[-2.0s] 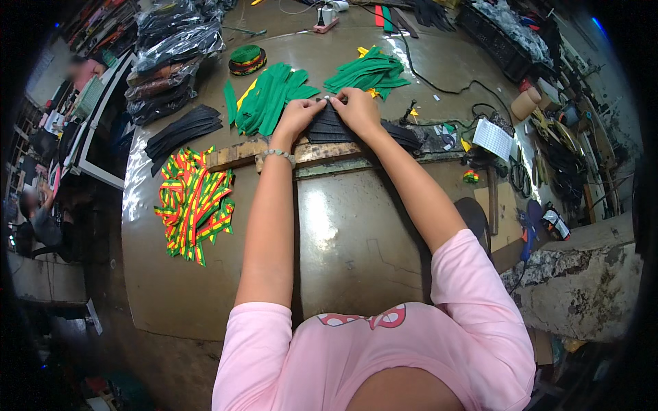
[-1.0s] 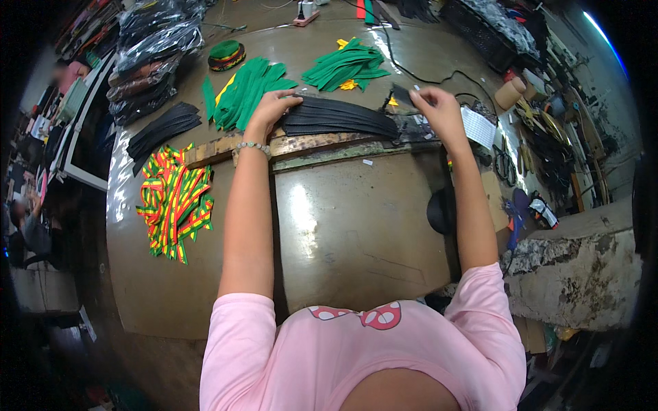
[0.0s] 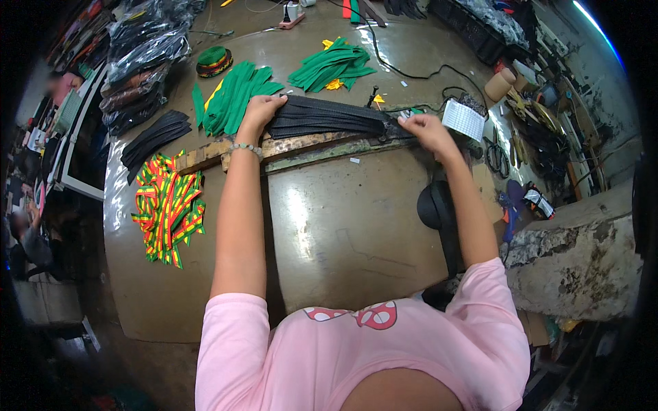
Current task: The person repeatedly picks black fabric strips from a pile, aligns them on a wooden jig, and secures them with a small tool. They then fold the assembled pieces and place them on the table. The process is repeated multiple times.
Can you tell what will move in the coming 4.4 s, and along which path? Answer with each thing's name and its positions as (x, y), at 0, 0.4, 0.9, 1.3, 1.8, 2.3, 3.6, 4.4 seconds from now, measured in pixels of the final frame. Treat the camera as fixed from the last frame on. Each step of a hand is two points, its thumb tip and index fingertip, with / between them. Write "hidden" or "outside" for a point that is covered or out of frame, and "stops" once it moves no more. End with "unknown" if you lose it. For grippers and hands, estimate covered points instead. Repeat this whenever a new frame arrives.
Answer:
long black fabric ribbon: (378, 116) (405, 130) (288, 100) (373, 130) (377, 110) (400, 110) (400, 136) (292, 99)
bundle of cut black fabric strips: (325, 119) (325, 118) (311, 122) (320, 120) (324, 121) (323, 117) (323, 118) (312, 124)
right hand: (398, 118)/(406, 130) (408, 123)/(418, 128) (294, 96)/(299, 93) (322, 94)/(330, 88) (397, 108)/(403, 117) (404, 111)/(407, 114) (394, 126)/(397, 129) (296, 97)/(300, 92)

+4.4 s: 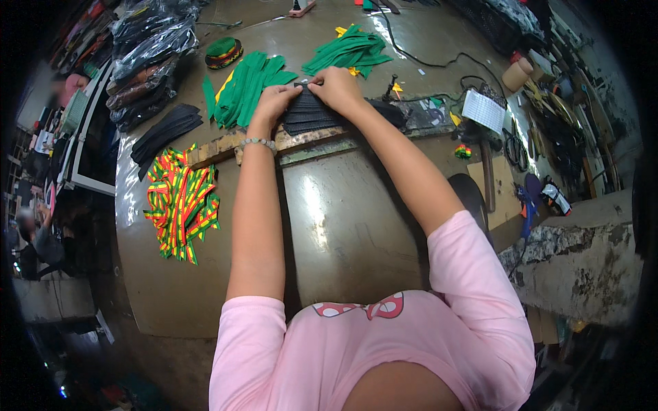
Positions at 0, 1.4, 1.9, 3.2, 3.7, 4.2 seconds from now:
long black fabric ribbon: (306, 88) (305, 88) (393, 98) (390, 140) (409, 113) (314, 81)
right hand: (310, 86)/(314, 81) (308, 86)/(312, 82) (414, 96)/(425, 107) (337, 84)/(347, 81) (412, 114)/(415, 123) (325, 79)/(326, 78)

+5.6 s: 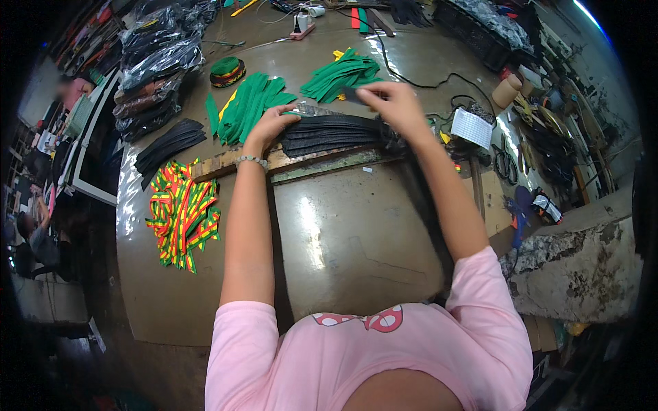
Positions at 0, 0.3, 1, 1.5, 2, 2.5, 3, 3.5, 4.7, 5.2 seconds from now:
long black fabric ribbon: (354, 96) (302, 110) (406, 135) (412, 126) (302, 109) (381, 116) (415, 130) (300, 109) (322, 93) (307, 110)
right hand: (363, 96)/(363, 94) (309, 107)/(311, 105) (408, 129)/(412, 137) (415, 120)/(425, 124) (308, 107)/(312, 104) (404, 112)/(412, 124) (420, 123)/(428, 132) (305, 104)/(313, 105) (333, 91)/(337, 88) (318, 105)/(327, 101)

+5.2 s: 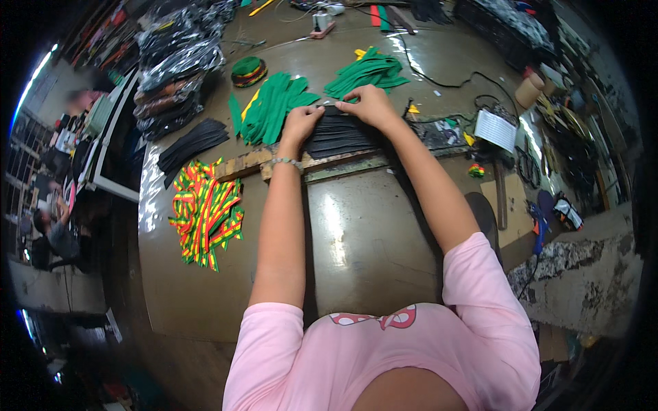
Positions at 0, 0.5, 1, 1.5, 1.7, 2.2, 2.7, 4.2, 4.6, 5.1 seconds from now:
long black fabric ribbon: (331, 110) (423, 136) (338, 98) (387, 155) (383, 107) (422, 137) (435, 123) (455, 154) (452, 150) (450, 114)
bundle of cut black fabric strips: (350, 135) (359, 132) (350, 135) (348, 134) (360, 133) (356, 134) (377, 129) (196, 142) (196, 139) (191, 133)
left hand: (322, 108)/(318, 118) (320, 108)/(318, 117) (321, 116)/(326, 117) (324, 110)/(324, 116) (322, 111)/(322, 115) (320, 112)/(320, 116) (372, 141)/(365, 88) (202, 151)/(192, 131) (194, 156)/(187, 129) (177, 145)/(173, 105)
right hand: (341, 105)/(350, 101) (428, 136)/(432, 146) (352, 95)/(353, 94) (339, 105)/(347, 102) (405, 103)/(412, 105) (424, 136)/(429, 144) (443, 120)/(444, 130) (449, 131)/(455, 138) (450, 132)/(455, 139) (455, 116)/(452, 125)

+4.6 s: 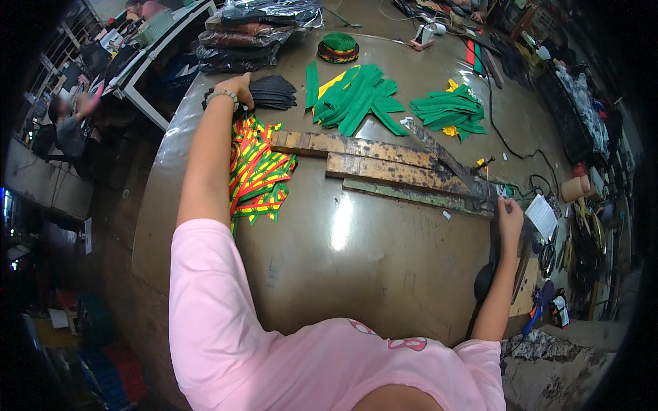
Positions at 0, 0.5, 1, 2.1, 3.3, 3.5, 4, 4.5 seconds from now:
long black fabric ribbon: (496, 214) (515, 186) (409, 126) (500, 183) (487, 203) (503, 177) (411, 128) (478, 178)
bundle of cut black fabric strips: hidden hidden hidden (442, 151) (437, 152) (436, 151) (419, 148) (434, 155)
left hand: (247, 107)/(249, 76) (235, 89)/(248, 46) (399, 120)/(391, 126) (406, 124)/(402, 126) (407, 125)/(395, 132) (407, 127)/(398, 130) (404, 123)/(396, 131) (401, 122)/(391, 129)
right hand: (501, 197)/(502, 205) (518, 190)/(512, 196) (419, 128)/(422, 126) (506, 186)/(505, 197) (487, 197)/(490, 207) (503, 182)/(503, 191) (415, 128)/(420, 127) (495, 185)/(495, 198)

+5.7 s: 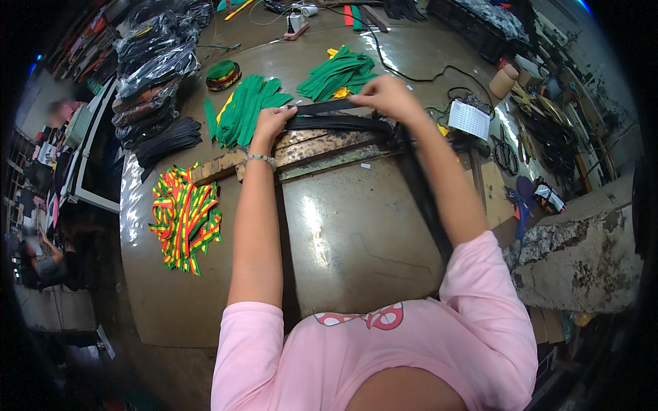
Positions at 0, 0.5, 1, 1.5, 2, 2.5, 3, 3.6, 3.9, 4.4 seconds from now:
long black fabric ribbon: (339, 105) (410, 138) (297, 106) (313, 106) (400, 128) (297, 108) (350, 106) (406, 128) (300, 105) (338, 105)
bundle of cut black fabric strips: (337, 123) (337, 119) (318, 123) (334, 123) (339, 121) (318, 125) (336, 123) (338, 120) (320, 124) (336, 124)
right hand: (352, 102)/(364, 101) (404, 126)/(410, 134) (301, 100)/(304, 99) (325, 101)/(334, 96) (406, 127)/(415, 136) (305, 101)/(310, 99) (368, 102)/(376, 102) (404, 118)/(410, 122) (310, 99)/(314, 96) (350, 99)/(362, 98)

